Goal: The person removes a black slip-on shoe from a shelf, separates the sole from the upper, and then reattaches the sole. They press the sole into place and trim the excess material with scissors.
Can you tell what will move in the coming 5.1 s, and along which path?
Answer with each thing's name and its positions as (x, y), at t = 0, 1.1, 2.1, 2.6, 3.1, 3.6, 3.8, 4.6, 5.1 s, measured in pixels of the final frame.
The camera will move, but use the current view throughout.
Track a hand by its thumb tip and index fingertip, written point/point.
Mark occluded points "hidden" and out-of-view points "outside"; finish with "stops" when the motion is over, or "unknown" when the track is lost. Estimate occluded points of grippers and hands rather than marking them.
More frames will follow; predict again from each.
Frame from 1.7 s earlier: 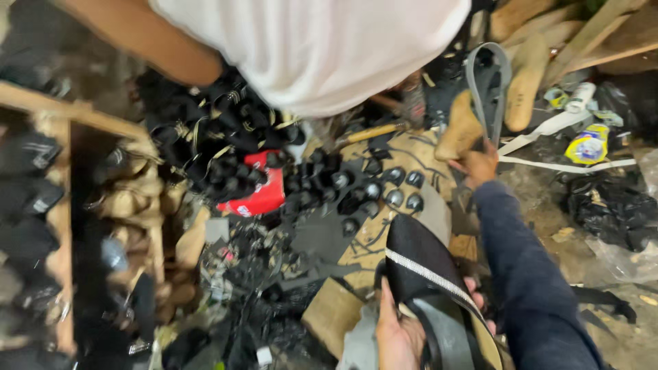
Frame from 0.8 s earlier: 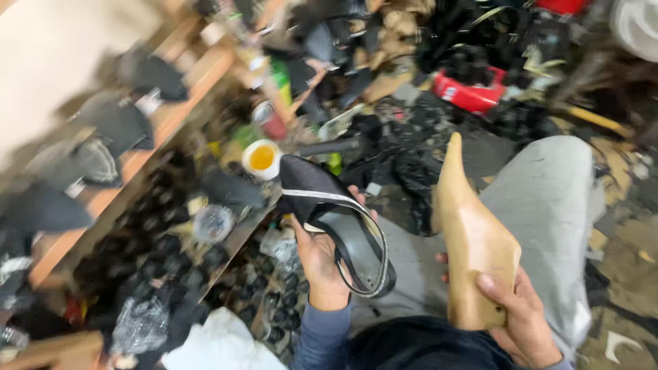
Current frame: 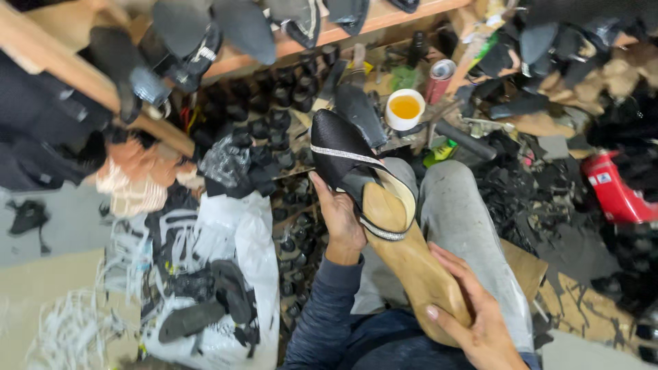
black pointed slingback shoe with rhinestone straps: (358, 170) (377, 227) (428, 212) (446, 207) (424, 198) (413, 183) (419, 186) (425, 190) (401, 191)
wooden shoe last: (413, 262) (404, 290) (445, 242) (467, 240) (440, 225) (428, 206) (442, 207) (461, 209) (432, 222)
left hand: (312, 174)/(351, 150) (334, 235)/(373, 218) (386, 205)/(432, 198) (404, 199)/(432, 190) (384, 171)/(419, 162) (376, 163)/(408, 149) (377, 163)/(406, 151) (368, 166)/(396, 153) (373, 191)/(393, 178)
right hand: (428, 310)/(432, 261) (402, 283)/(411, 263) (449, 282)/(489, 223) (483, 284)/(507, 234) (457, 258)/(464, 217) (447, 229)/(450, 196) (463, 218)/(479, 178) (503, 222)/(510, 184) (473, 259)/(517, 216)

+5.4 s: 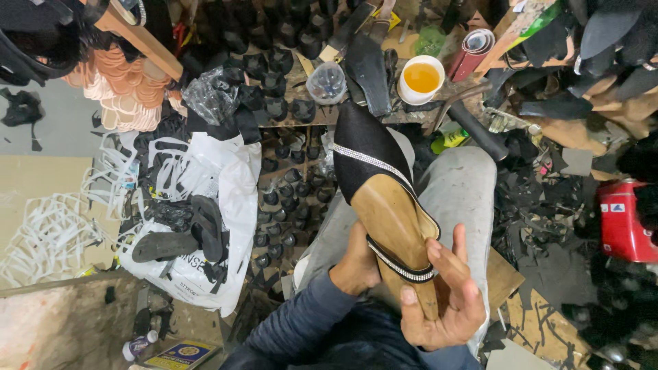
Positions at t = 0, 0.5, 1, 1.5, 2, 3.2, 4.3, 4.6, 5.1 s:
black pointed slingback shoe with rhinestone straps: (380, 185) (419, 178) (411, 237) (409, 226) (404, 205) (330, 167) (340, 171) (322, 159) (377, 156)
wooden shoe last: (396, 226) (452, 213) (419, 266) (420, 252) (438, 222) (341, 177) (359, 174) (339, 172) (401, 195)
black-handled hammer: (471, 123) (471, 123) (471, 123) (471, 123) (471, 123) (465, 117) (436, 286) (434, 295) (407, 304)
left hand: (378, 210)/(408, 211) (382, 182)/(404, 181) (407, 178)/(429, 188) (389, 157)/(412, 162) (383, 156)/(389, 163) (306, 157)/(343, 158) (331, 154)/(355, 150) (316, 163)/(345, 154) (379, 197)/(395, 186)
right hand: (413, 285)/(478, 281) (493, 259)/(534, 223) (433, 304)/(479, 275) (483, 283)/(441, 268) (470, 231)/(500, 190) (469, 138)/(482, 114) (411, 280)/(408, 266) (439, 305)/(437, 285) (439, 261)/(476, 233)

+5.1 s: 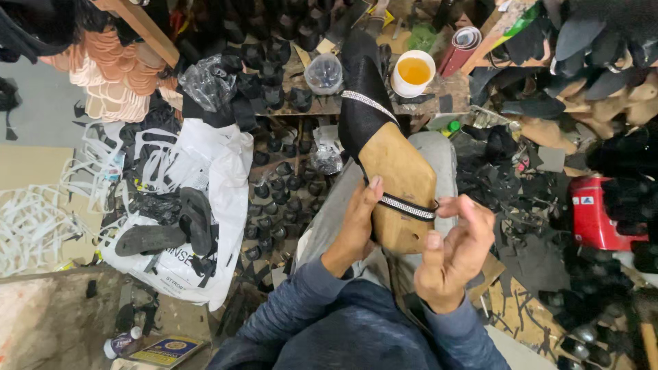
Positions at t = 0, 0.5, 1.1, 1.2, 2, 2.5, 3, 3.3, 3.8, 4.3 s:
black pointed slingback shoe with rhinestone straps: (375, 139) (371, 152) (381, 153) (383, 150) (397, 168) (304, 133) (314, 129) (308, 127) (303, 126) (333, 141)
wooden shoe last: (396, 180) (395, 193) (411, 196) (413, 191) (416, 185) hidden hidden hidden (319, 138) hidden
flat black sole: (362, 53) (362, 53) (362, 53) (362, 53) (362, 53) (362, 53) (355, 54) (355, 53) (355, 53) (385, 73)
left hand: (375, 180)/(390, 173) (377, 197)/(392, 179) (360, 196)/(383, 172) (362, 192)/(388, 170) (396, 144)/(393, 102) (302, 118)/(286, 93) (312, 118)/(299, 92) (303, 113)/(291, 92) (288, 110)/(282, 94) (349, 162)/(323, 111)
right hand: (435, 233)/(470, 204) (416, 222)/(466, 187) (457, 227)/(501, 201) (436, 227)/(496, 193) (422, 202)/(397, 188) (403, 181)/(393, 165) (357, 73)/(354, 57) (355, 85)/(356, 54) (362, 61)/(368, 35) (397, 92)/(391, 73)

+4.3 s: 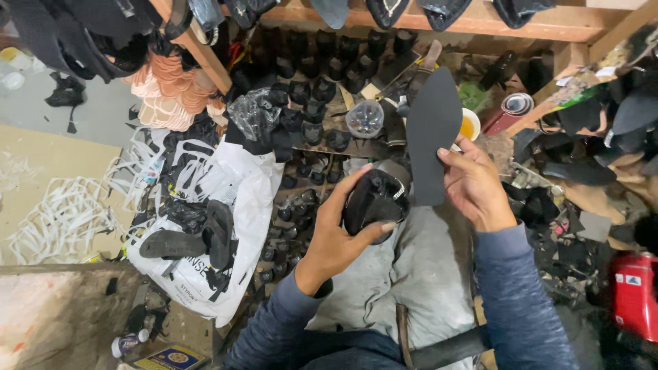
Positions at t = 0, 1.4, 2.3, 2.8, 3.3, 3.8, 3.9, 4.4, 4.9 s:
black pointed slingback shoe with rhinestone straps: (374, 202) (407, 293) (363, 191) (366, 189) (325, 194) (289, 205) (291, 204) (369, 192) (368, 197)
wooden shoe last: hidden (391, 261) hidden hidden (359, 221) (321, 242) (324, 241) hidden hidden
flat black sole: (433, 134) (465, 213) (443, 194) (446, 195) (462, 203) (429, 220) (430, 220) (419, 222) (444, 232)
left hand: (387, 226)/(368, 173) (417, 331)/(446, 327) (325, 164)/(343, 146) (345, 167)/(353, 151) (289, 159)/(321, 139) (279, 169)/(312, 151) (276, 170)/(310, 154) (365, 180)/(359, 151) (367, 185)/(364, 137)
right hand: (443, 153)/(438, 132) (474, 205)/(455, 190) (463, 209)/(464, 188) (461, 211)/(467, 187) (471, 220)/(475, 198) (436, 246)/(442, 212) (434, 243)/(439, 209) (428, 239)/(426, 214) (453, 226)/(424, 206)

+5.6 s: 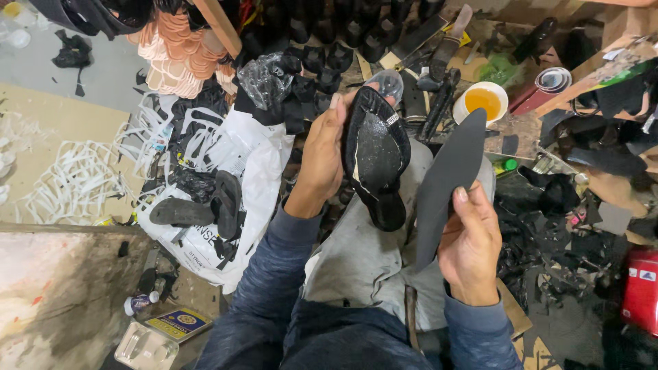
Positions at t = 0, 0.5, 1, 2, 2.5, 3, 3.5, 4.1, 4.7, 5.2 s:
black pointed slingback shoe with rhinestone straps: (376, 156) (377, 161) (378, 156) (377, 158) (375, 170) (374, 183) (358, 176) (353, 164) (358, 168) (359, 163)
wooden shoe last: hidden hidden hidden hidden hidden hidden (381, 189) (377, 178) (375, 202) (377, 202)
flat black sole: (450, 185) (420, 193) (396, 197) (395, 199) (376, 205) (358, 217) (340, 196) (341, 179) (367, 139) (373, 134)
left hand: (333, 95)/(376, 87) (338, 107)/(386, 98) (393, 152)/(394, 113) (390, 155)/(395, 129) (364, 150)/(375, 136) (333, 152)/(345, 139) (304, 140)/(318, 128) (300, 121)/(317, 114) (322, 83)/(333, 86) (328, 83)/(338, 79)
right hand: (461, 192)/(451, 176) (437, 197)/(431, 183) (412, 198)/(410, 196) (410, 205)/(408, 200) (390, 213)/(387, 206) (372, 225)/(371, 225) (364, 222)/(370, 231) (367, 202)/(371, 209) (395, 156)/(383, 166) (402, 151)/(389, 159)

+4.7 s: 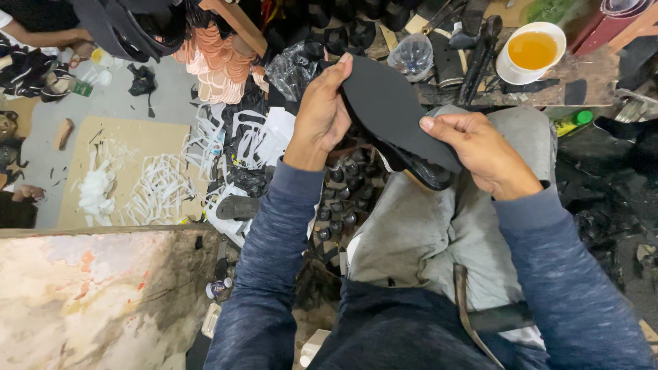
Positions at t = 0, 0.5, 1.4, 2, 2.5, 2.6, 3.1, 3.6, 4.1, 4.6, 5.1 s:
black pointed slingback shoe with rhinestone straps: (391, 144) (393, 138) (407, 130) (389, 154) (378, 166) (374, 162) (348, 159) (350, 158) (349, 171) (457, 183) (465, 217)
wooden shoe last: (413, 177) (416, 177) (406, 166) (407, 188) (394, 179) (391, 176) (377, 166) (381, 166) (386, 172) (485, 167) (459, 187)
flat black sole: (396, 111) (403, 105) (422, 93) (393, 120) (372, 143) (366, 146) (341, 175) (342, 173) (346, 188) (440, 212) (464, 256)
left hand: (342, 61)/(354, 62) (349, 60)/(360, 54) (360, 49)/(379, 42) (324, 78)/(349, 65) (334, 112)/(326, 86) (329, 115)/(321, 90) (306, 150)/(298, 119) (309, 148)/(302, 119) (361, 194)/(328, 166) (400, 212)/(386, 190) (475, 266)/(445, 207)
right hand: (426, 124)/(417, 137) (435, 118)/(423, 129) (454, 108)/(443, 121) (428, 130)/(420, 144) (407, 151)/(403, 167) (398, 154)/(402, 174) (371, 187)/(382, 193) (375, 183)/(383, 192) (386, 197)/(391, 199) (489, 214)/(509, 208) (474, 234)/(482, 227)

